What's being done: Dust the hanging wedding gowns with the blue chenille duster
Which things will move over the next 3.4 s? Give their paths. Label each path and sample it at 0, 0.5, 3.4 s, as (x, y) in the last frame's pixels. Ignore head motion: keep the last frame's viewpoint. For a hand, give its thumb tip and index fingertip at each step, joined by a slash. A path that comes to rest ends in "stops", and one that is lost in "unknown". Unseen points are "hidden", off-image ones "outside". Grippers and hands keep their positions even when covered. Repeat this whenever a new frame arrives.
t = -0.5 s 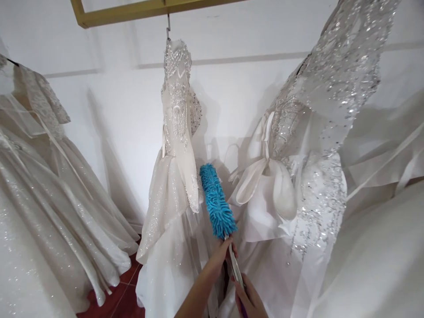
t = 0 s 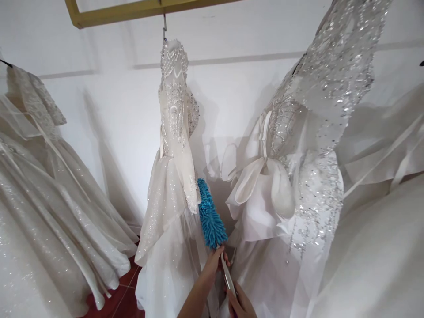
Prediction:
blue chenille duster: (214, 231) (221, 226) (121, 218)
left hand: (224, 244)/(225, 253) (233, 242)/(233, 251) (121, 238)/(130, 241)

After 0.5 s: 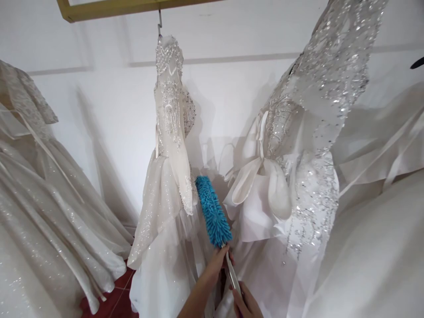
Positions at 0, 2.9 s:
blue chenille duster: (218, 228) (114, 222)
left hand: (230, 244)/(230, 253) (113, 243)/(123, 246)

